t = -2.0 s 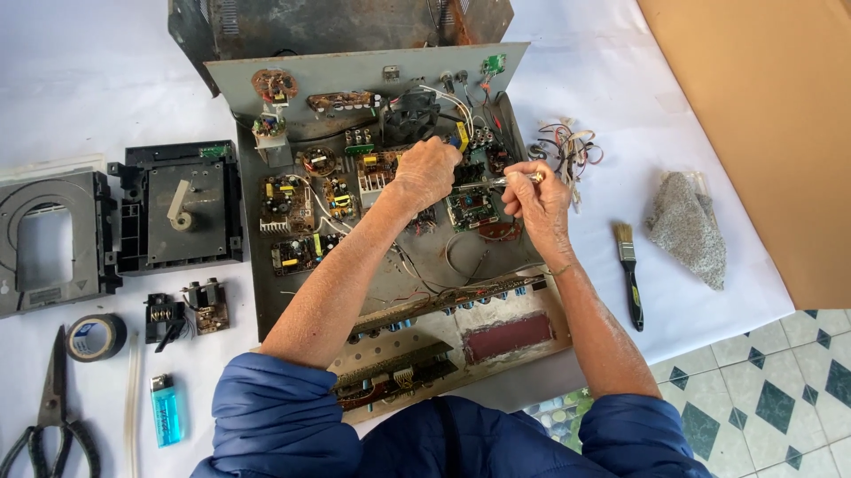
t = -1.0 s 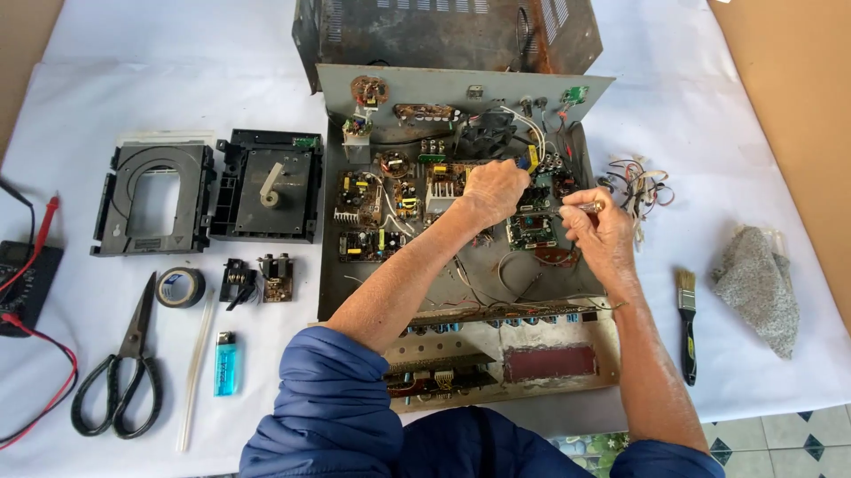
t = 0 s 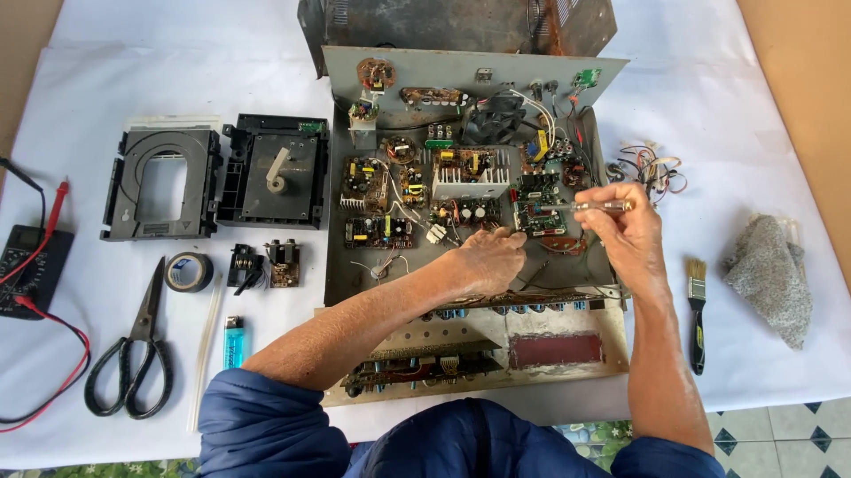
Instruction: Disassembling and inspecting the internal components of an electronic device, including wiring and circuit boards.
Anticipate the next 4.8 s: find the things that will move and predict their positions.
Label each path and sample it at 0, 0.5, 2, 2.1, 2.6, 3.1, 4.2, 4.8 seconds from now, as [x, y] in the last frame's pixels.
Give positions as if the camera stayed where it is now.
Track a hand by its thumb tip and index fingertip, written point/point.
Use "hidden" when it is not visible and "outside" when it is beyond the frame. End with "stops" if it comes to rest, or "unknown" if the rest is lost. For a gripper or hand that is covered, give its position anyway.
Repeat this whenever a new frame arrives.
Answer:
left hand: [504, 272]/[511, 261] [500, 270]/[511, 258] [497, 285]/[511, 260] [497, 284]/[512, 260] [495, 285]/[511, 259] [496, 286]/[512, 259] [498, 282]/[513, 260] [563, 315]/[541, 303]
right hand: [587, 210]/[597, 199] [576, 200]/[596, 188] [579, 204]/[603, 191] [580, 205]/[600, 190] [574, 203]/[586, 196] [596, 192]/[596, 193] [575, 193]/[586, 185] [586, 189]/[597, 182]

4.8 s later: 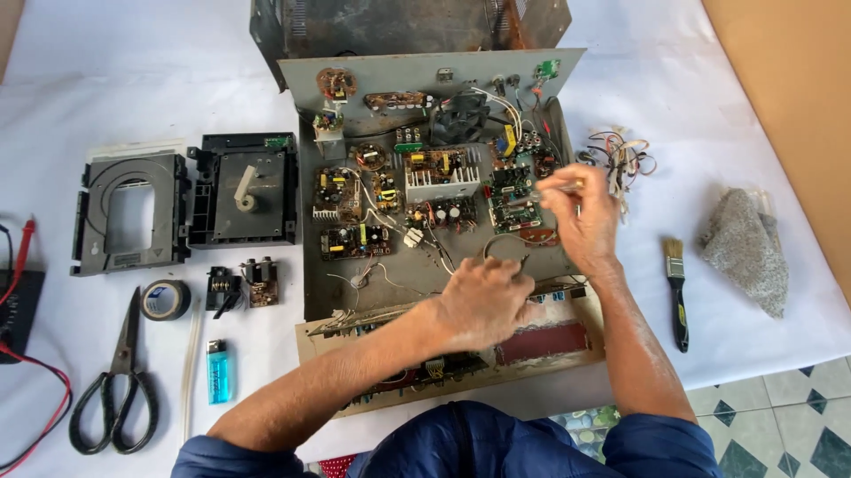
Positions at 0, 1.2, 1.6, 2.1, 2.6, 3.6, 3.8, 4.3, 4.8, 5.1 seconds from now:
small clear-handled screwdriver: [553, 190] [583, 199] [658, 253] [624, 276] [699, 273] [344, 177] [341, 180] [338, 185] [321, 200] [322, 191]
left hand: [536, 309]/[517, 299] [577, 461]/[574, 471] outside/[517, 425] [461, 476]/[473, 423] [374, 387]/[372, 373] [317, 234]/[318, 210] [315, 234]/[321, 214] [324, 242]/[324, 220] [320, 238]/[317, 217] [317, 243]/[319, 218]
right hand: [549, 182]/[559, 174] [578, 194]/[585, 186] [664, 253]/[673, 250] [628, 287]/[626, 278] [699, 267]/[703, 263] [333, 171]/[337, 171] [333, 169]/[335, 169] [329, 188]/[332, 178] [311, 207]/[313, 199] [311, 193]/[313, 186]

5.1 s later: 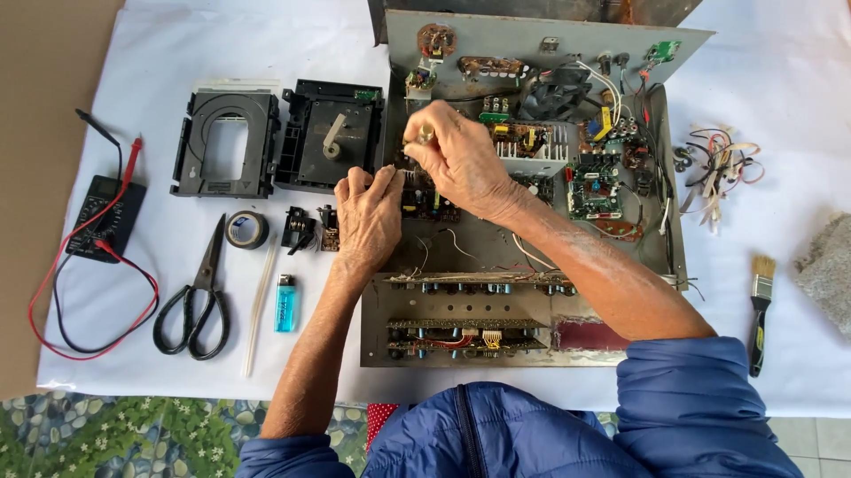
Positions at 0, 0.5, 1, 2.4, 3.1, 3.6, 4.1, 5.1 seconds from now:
small clear-handled screwdriver: [419, 142] [419, 149] [416, 156] [419, 147] [440, 136] [430, 162] [425, 178] [461, 191]
left hand: [393, 198]/[400, 173] [393, 204]/[401, 174] [394, 206]/[400, 174] [396, 200]/[400, 176] [396, 199]/[400, 176] [409, 213]/[416, 197] [413, 210]/[413, 201] [418, 219]/[424, 192]
right hand: [407, 143]/[412, 136] [409, 150]/[413, 143] [403, 153]/[408, 149] [410, 151]/[414, 144] [426, 137]/[434, 132] [418, 171]/[426, 163] [417, 191]/[420, 183] [452, 199]/[455, 191]

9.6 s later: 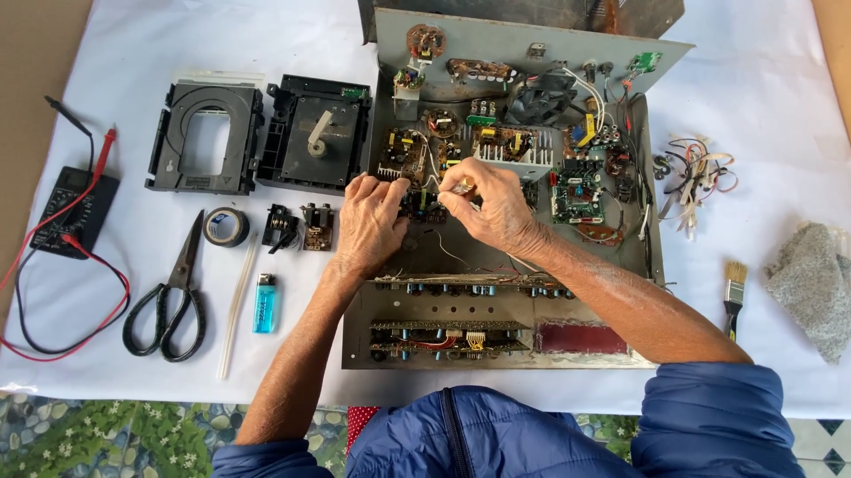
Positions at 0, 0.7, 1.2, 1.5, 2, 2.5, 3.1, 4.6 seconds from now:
right hand: [439, 191]/[444, 183] [437, 190]/[441, 185] [443, 186]/[447, 180] [443, 190]/[445, 183] [451, 197]/[455, 190] [447, 193]/[454, 193] [453, 189]/[464, 192] [449, 193]/[461, 195]

